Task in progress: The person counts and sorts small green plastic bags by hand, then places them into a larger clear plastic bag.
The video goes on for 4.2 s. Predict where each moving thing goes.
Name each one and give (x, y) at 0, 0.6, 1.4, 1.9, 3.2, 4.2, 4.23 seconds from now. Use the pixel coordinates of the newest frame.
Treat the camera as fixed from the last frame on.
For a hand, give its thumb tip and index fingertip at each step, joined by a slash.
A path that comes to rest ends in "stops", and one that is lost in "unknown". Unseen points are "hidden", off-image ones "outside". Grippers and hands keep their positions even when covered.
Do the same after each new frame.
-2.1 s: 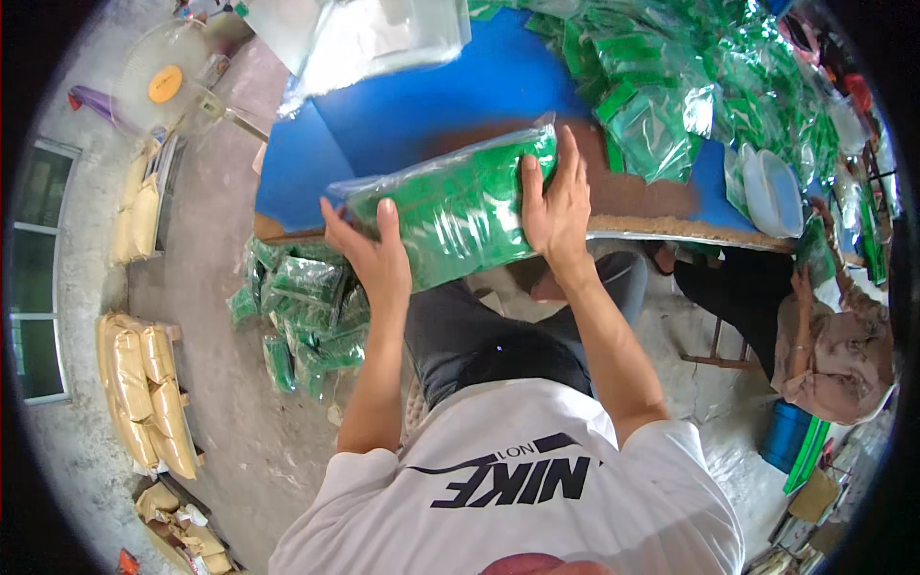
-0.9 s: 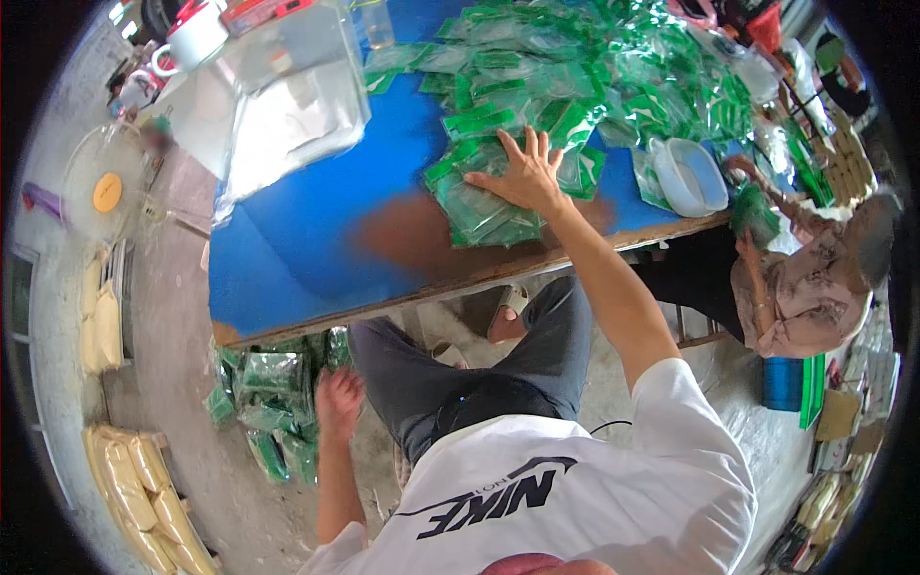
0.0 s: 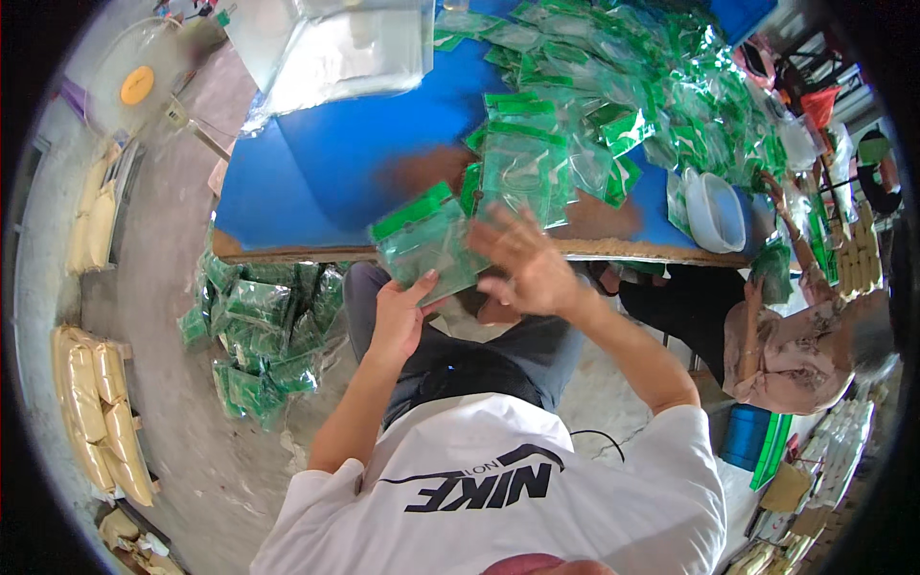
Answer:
stack of small green plastic bags: (427, 244) (404, 247) (426, 253) (435, 246) (425, 259) stops
left hand: (430, 272)/(429, 263) (418, 272)/(420, 260) (426, 282)/(429, 263) (451, 275)/(451, 257) (437, 288)/(437, 265) (435, 292)/(430, 265) (428, 295)/(422, 267)
right hand: (484, 292)/(482, 238) (477, 270)/(468, 236) (518, 237)/(535, 190) (517, 262)/(518, 216) (490, 275)/(481, 233) (494, 240)/(483, 217) (496, 230)/(488, 207)

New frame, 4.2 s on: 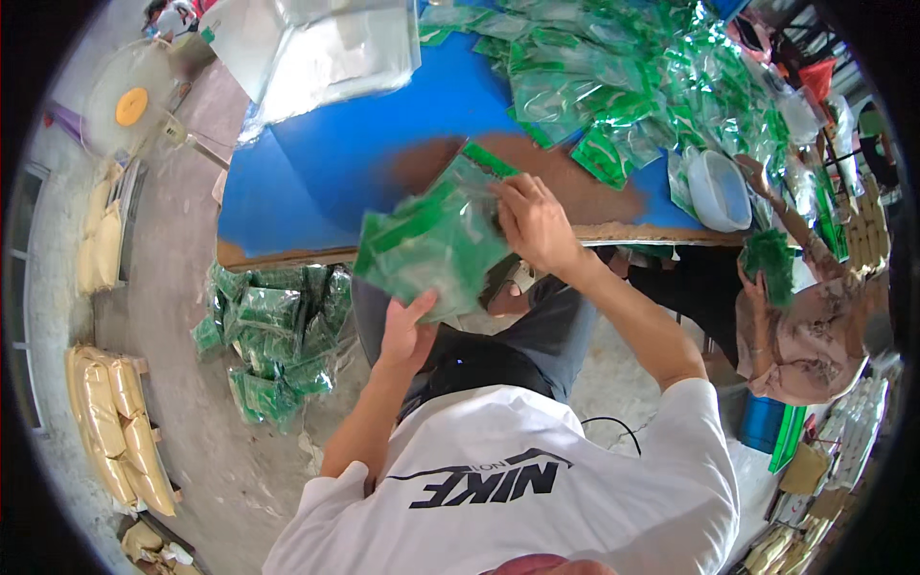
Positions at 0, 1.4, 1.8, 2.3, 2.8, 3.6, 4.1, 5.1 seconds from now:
stack of small green plastic bags: (425, 252) (404, 266) (413, 254) (399, 261) (363, 264) (386, 271) (377, 266) (385, 255)
left hand: (432, 292)/(425, 264) (392, 311)/(413, 271) (409, 295)/(413, 270) (388, 309)/(394, 279) (357, 313)/(364, 286) (380, 318)/(391, 288) (374, 313)/(391, 287) (385, 302)/(393, 276)
right hand: (496, 224)/(487, 201) (530, 254)/(537, 201) (520, 151)/(534, 117) (462, 182)/(447, 152) (455, 235)/(433, 218) (529, 98)/(558, 65) (477, 199)/(507, 145) (456, 274)/(445, 231)

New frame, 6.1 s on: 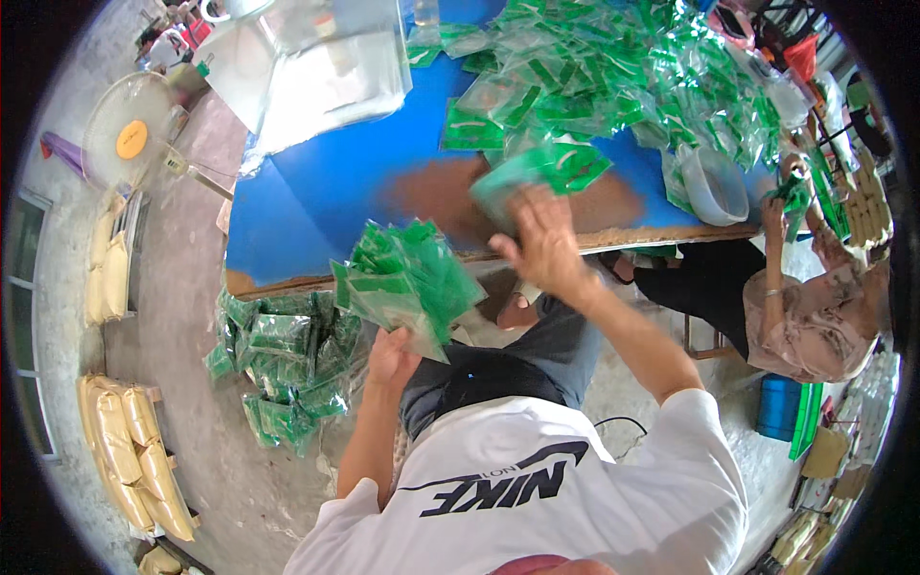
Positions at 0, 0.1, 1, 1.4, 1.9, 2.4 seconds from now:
stack of small green plastic bags: (405, 283) (409, 280) (394, 283) (388, 276) (393, 186) (416, 191)
left hand: (407, 327)/(409, 294) (408, 328)/(412, 294) (382, 338)/(404, 299) (392, 325)/(402, 293) (413, 244)/(396, 205) (427, 214)/(371, 144)
right hand: (500, 239)/(515, 202) (483, 267)/(483, 237) (484, 260)/(483, 220) (446, 262)/(442, 220) (424, 241)/(448, 120) (433, 239)/(447, 140)

